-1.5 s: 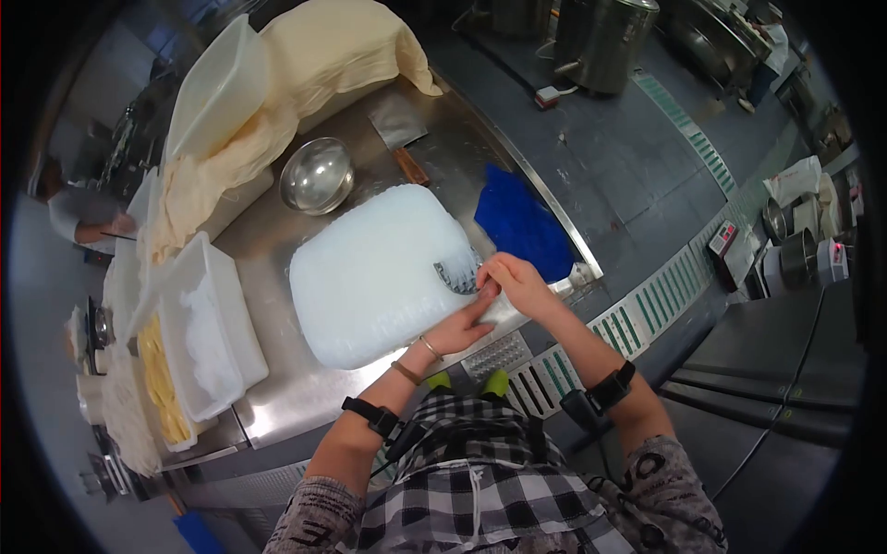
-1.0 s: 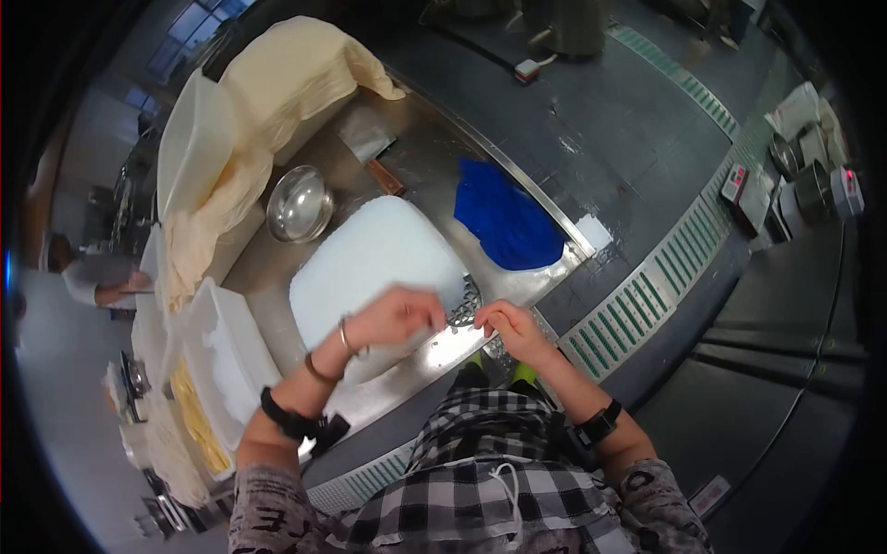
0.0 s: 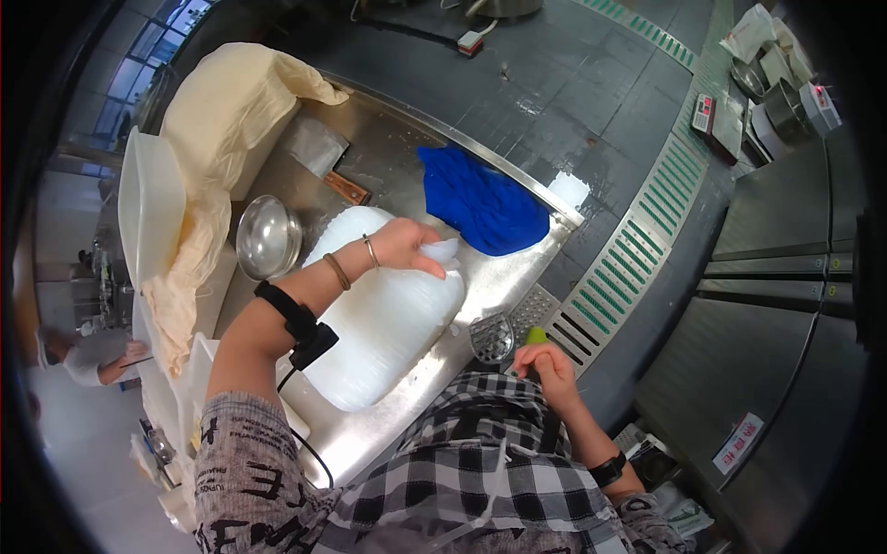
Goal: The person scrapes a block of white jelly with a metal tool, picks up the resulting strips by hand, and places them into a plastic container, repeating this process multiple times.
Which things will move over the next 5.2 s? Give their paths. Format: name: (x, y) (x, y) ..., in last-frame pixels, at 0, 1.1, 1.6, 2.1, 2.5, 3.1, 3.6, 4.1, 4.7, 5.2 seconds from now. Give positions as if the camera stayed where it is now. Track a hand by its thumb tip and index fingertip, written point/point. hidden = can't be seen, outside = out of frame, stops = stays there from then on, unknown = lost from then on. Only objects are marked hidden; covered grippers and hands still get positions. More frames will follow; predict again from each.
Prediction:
perforated metal scraper: (492, 338) (464, 328) (382, 342) (450, 293) (537, 312) (355, 245) (320, 214) (325, 221) (310, 209) (307, 226)
bunch of white jelly strips: (439, 252) (202, 314) (211, 410) hidden hidden hidden hidden hidden hidden hidden
small white jelly scraps: hidden hidden hidden hidden hidden hidden hidden (258, 292) (291, 246) (253, 282)
left hand: (437, 280)/(435, 250) (196, 309)/(201, 298) (184, 413)/(186, 408) (345, 328)/(320, 293) (458, 295)/(449, 268) (353, 323)/(353, 317) (373, 244)/(344, 222) (237, 292)/(245, 280) (300, 245)/(300, 243) (235, 274)/(242, 270)
right hand: (536, 355)/(526, 361) (527, 334)/(515, 342) (425, 334)/(422, 344) (517, 305)/(501, 314) (603, 332)/(584, 334) (377, 225)/(381, 240) (328, 186)/(334, 200) (329, 190)/(337, 205) (313, 177)/(321, 193) (306, 198)/(316, 211)

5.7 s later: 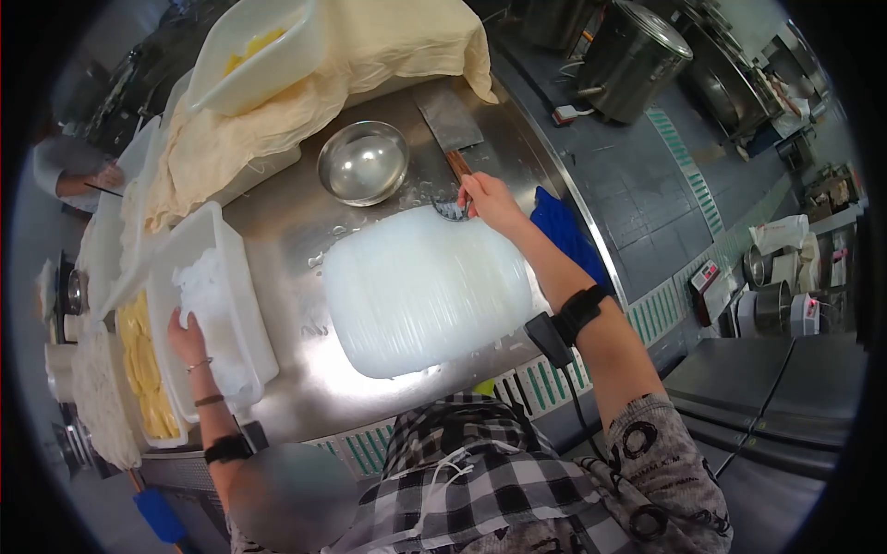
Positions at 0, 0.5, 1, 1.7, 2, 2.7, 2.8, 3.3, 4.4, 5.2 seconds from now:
perforated metal scraper: (450, 208) (473, 260) (493, 305) (517, 340) (520, 345) (551, 361) (556, 360) (567, 352) (556, 325) (527, 289)
bunch of white jelly strips: hidden hidden hidden hidden hidden (530, 301) (531, 293) hidden (330, 187) hidden
left hand: (192, 314)/(179, 307) (508, 380)/(525, 367) (509, 357)/(524, 338) (492, 377)/(514, 376) (508, 366)/(534, 327) (531, 310)/(538, 296) (532, 301)/(537, 290) (505, 327)/(543, 274) (307, 129)/(312, 128) (173, 289)/(182, 292)
right hand: (463, 178)/(462, 198) (493, 247)/(489, 262) (513, 300)/(508, 308) (532, 366)/(529, 365) (524, 386)/(529, 380) (558, 401)/(559, 399) (563, 399)/(564, 398) (572, 392)/(574, 390) (583, 364)/(572, 362) (568, 328)/(553, 326)

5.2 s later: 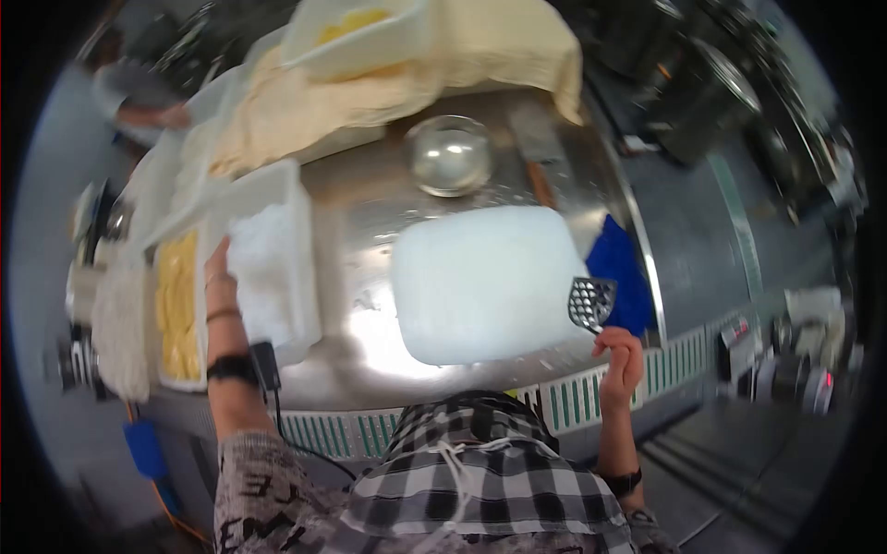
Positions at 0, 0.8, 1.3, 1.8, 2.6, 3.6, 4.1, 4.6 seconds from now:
perforated metal scraper: (592, 302) (649, 360) (662, 364) (663, 364) (666, 365) (662, 372) (663, 378) (652, 362)
small white jelly scraps: hidden hidden hidden hidden (619, 237) (586, 295) hidden hidden
left hand: (230, 234)/(237, 238) (564, 283)/(585, 258) (571, 240)/(575, 232) (538, 223)/(543, 201) (626, 228)/(637, 233) (586, 302)/(587, 297) (576, 328)/(580, 309) (609, 271)/(608, 270)
right hand: (621, 345)/(608, 341) (662, 400)/(653, 394) (672, 403)/(663, 398) unknown

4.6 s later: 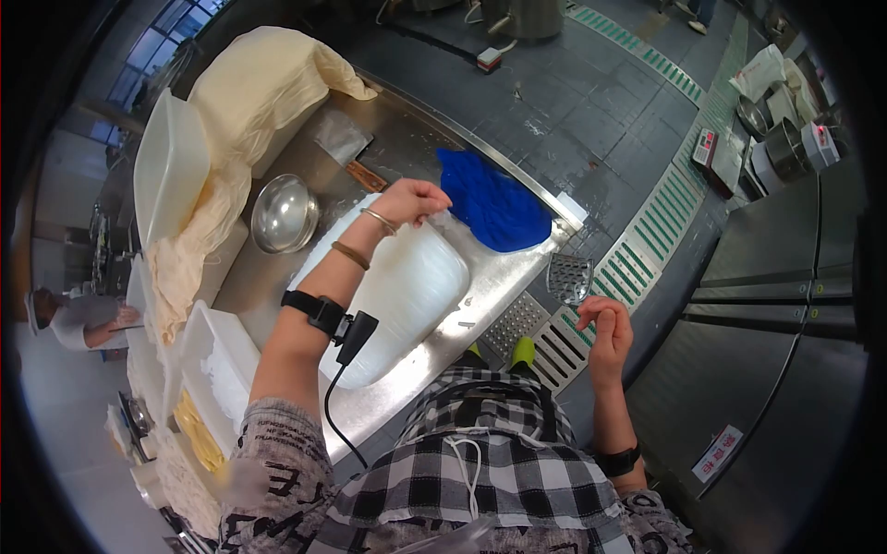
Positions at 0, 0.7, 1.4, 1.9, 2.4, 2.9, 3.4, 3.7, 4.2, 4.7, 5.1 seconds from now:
perforated metal scraper: (531, 271) (481, 263) (501, 272) (483, 265) (313, 232) (324, 243) (358, 288) (381, 314) (417, 334) (434, 332) (448, 333)
left hand: (443, 210)/(444, 210) (195, 364)/(196, 358) (397, 215)/(390, 212) (276, 254)/(278, 255) (238, 387)/(231, 374) (446, 366)/(447, 341) (438, 355)/(440, 330) (438, 357)/(441, 332) (391, 388)/(406, 381) (413, 352)/(411, 295) (420, 331)/(425, 278)

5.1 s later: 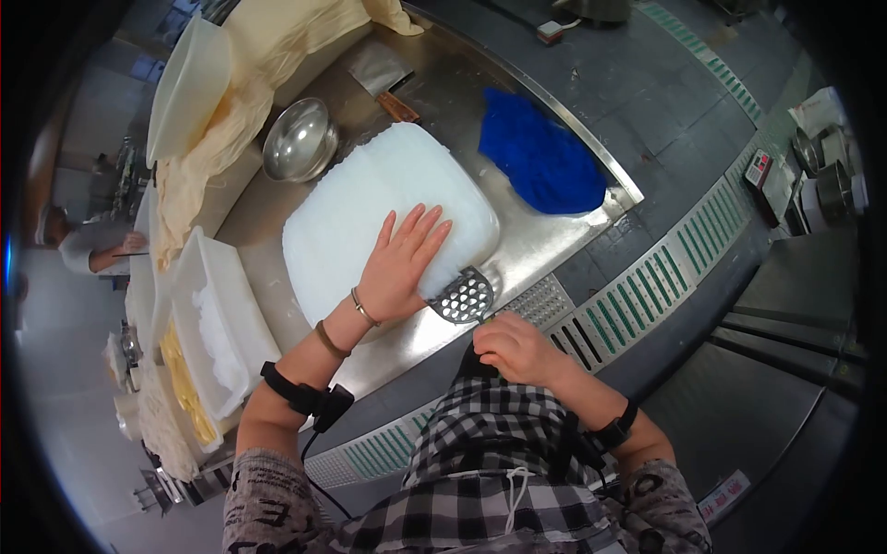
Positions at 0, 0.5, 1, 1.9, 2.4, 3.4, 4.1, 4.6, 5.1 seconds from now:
perforated metal scraper: (462, 296) (542, 317) (502, 281) (352, 249) (303, 178) (341, 263) (391, 324) (416, 328) (479, 340)
bunch of white jelly strips: (438, 280) (408, 241) (196, 190) hidden hidden hidden hidden hidden hidden
bunch of white jelly strips: hidden hidden hidden hidden hidden hidden hidden (355, 253) (397, 286)
left hand: (427, 289)/(444, 222) (418, 236)/(422, 214) (170, 170)/(186, 163) (194, 380)/(191, 386) (397, 371)/(404, 357) (404, 338)/(412, 318) (392, 360)/(409, 344) (358, 359)/(358, 332) (411, 300)/(413, 259)
right hand: (479, 359)/(484, 348) (581, 360)/(570, 362) (567, 317)/(545, 323) (383, 235)/(386, 251) (289, 145)/(299, 160) (345, 255)/(359, 267) (410, 348)/(414, 347) (441, 374)/(441, 369) (503, 388)/(501, 384)

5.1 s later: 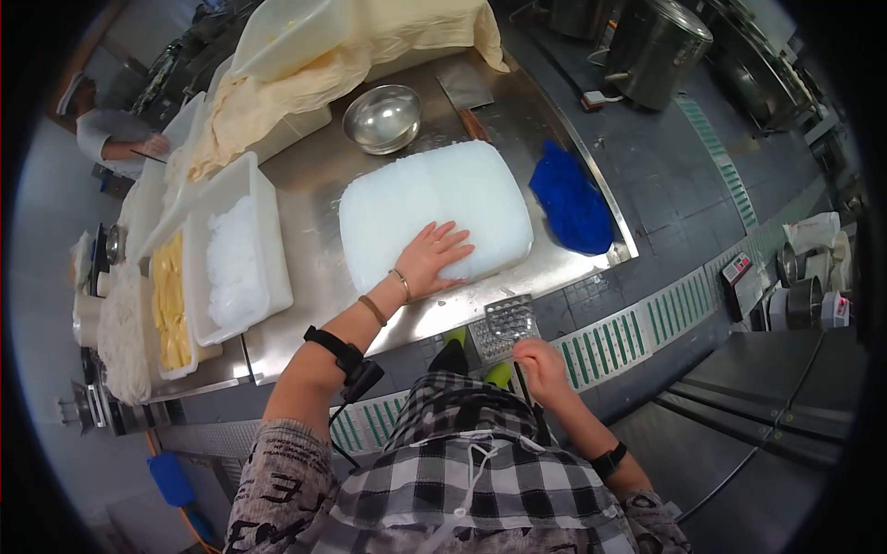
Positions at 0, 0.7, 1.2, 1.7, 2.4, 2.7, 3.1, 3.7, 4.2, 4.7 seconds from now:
perforated metal scraper: (510, 319) (530, 294) (483, 269) (446, 257) (369, 163) (370, 174) (378, 205) (403, 279) (420, 298) (425, 302)
bunch of white jelly strips: (452, 263) (361, 156) (217, 168) (203, 248) hidden hidden hidden hidden hidden hidden
left hand: (454, 279)/(470, 246) (350, 128)/(358, 131) (160, 116)/(167, 118) (161, 217)/(167, 218) (353, 316)/(357, 306) (408, 327)/(417, 315) (406, 311)/(417, 305) (402, 314)/(415, 307) (376, 327)/(381, 319) (406, 293)/(433, 255)
right hand: (519, 360)/(519, 355) (551, 327)/(541, 327) (518, 297)/(505, 300) (481, 276)/(472, 281) (369, 133)/(373, 149) (370, 144)/(375, 163) (383, 188)/(388, 203) (414, 287)/(415, 294) (432, 341)/(433, 336) (443, 338)/(444, 332)

